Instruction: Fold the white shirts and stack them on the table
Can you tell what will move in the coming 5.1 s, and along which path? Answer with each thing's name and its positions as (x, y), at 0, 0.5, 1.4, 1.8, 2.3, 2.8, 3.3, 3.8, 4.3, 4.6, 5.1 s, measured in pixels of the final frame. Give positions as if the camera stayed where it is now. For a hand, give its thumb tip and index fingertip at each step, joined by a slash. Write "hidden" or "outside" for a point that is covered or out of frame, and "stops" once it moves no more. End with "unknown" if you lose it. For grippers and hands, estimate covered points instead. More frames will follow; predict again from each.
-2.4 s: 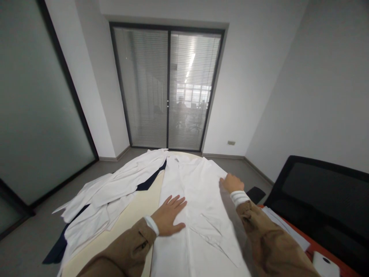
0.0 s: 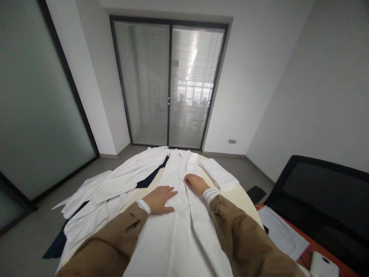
white shirt: (180, 215) (183, 212) (181, 210) (180, 206) (180, 206) (178, 207) (177, 207) (177, 209) stops
left hand: (173, 212)/(178, 192) (190, 246)/(200, 227) (187, 247)/(194, 253) (189, 249)/(196, 259) (186, 248)/(189, 256) (183, 248)/(179, 251) (176, 261)/(175, 264) outside/(191, 258) outside outside unknown
right hand: (188, 182)/(186, 182) (189, 185)/(183, 182) (187, 183)/(183, 177) (187, 177)/(185, 173) (187, 173)/(187, 172) (184, 178)/(183, 177) (183, 181)/(180, 177) (180, 188)/(181, 177) (180, 188)/(181, 177) unknown

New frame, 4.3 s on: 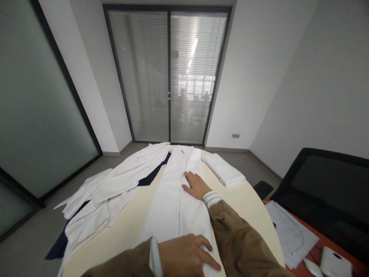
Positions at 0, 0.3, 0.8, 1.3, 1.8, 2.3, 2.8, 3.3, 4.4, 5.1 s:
white shirt: (180, 208) (179, 208) (179, 209) (179, 208) (182, 210) (187, 216) (185, 203) (183, 200) (180, 193) (185, 204)

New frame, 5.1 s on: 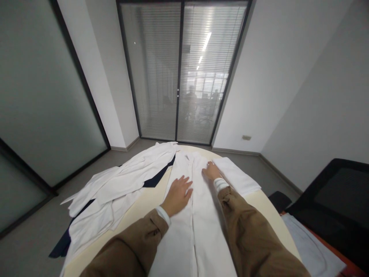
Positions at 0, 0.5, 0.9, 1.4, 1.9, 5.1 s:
white shirt: (193, 213) (192, 212) (194, 214) (198, 228) (202, 257) (195, 218)
left hand: (190, 190)/(192, 181) (173, 179)/(173, 179) (179, 172)/(177, 173) (176, 182)/(176, 182) (175, 210)/(176, 208) (175, 196)/(175, 193)
right hand: (204, 170)/(208, 164) (204, 168)/(209, 171) (207, 162)/(210, 166) (225, 191)/(217, 183) (251, 227)/(241, 231) (216, 195)/(216, 182)

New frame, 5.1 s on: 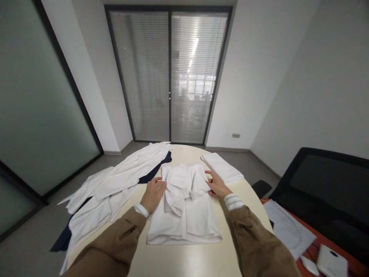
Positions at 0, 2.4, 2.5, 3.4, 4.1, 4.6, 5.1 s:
white shirt: (184, 202) (187, 194) (187, 195) (187, 200) stops
left hand: (166, 185)/(167, 183) (166, 193)/(164, 183) (166, 197)/(165, 185) (164, 212)/(163, 183) (169, 224)/(176, 196) (173, 206)/(170, 191) (173, 213)/(176, 194)
right hand: (202, 182)/(203, 172) (206, 188)/(205, 177) (205, 192)/(203, 180) (212, 216)/(203, 188) (214, 221)/(202, 190) (212, 206)/(211, 172) (212, 209)/(203, 190)

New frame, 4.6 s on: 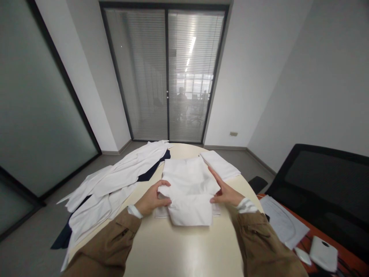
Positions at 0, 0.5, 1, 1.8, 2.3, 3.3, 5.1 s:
white shirt: (188, 192) (187, 194) (188, 188) (186, 187) (187, 188) (188, 191) (186, 210)
left hand: (172, 201)/(169, 187) (173, 208)/(175, 190) (175, 192)/(172, 181) (166, 209)/(165, 209) (165, 214)/(166, 213) (182, 216)/(192, 203) (160, 174)/(162, 167)
right hand: (210, 200)/(209, 168) (209, 203)/(201, 185) (207, 188)/(210, 182) (210, 207)/(207, 207) (212, 219)/(205, 209) (200, 178)/(197, 175) (200, 176)/(197, 169)

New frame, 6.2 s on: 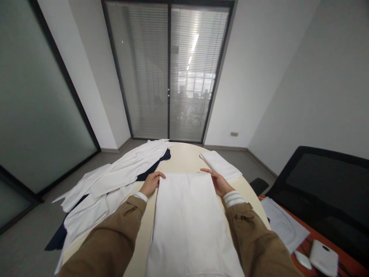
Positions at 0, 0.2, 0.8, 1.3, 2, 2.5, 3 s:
white shirt: (189, 219) (189, 219) (189, 220) (188, 220) (186, 219) (181, 203) (185, 200)
left hand: (161, 177)/(164, 178) (165, 175)/(165, 172) (174, 182)/(175, 170) (179, 196)/(179, 183) (168, 180)/(162, 172) (162, 170)/(158, 164) (167, 189)/(167, 176)
right hand: (208, 172)/(200, 171) (205, 174)/(199, 171) (201, 179)/(201, 168) (191, 190)/(192, 179) (198, 184)/(200, 174) (199, 189)/(196, 177) (203, 192)/(199, 176)

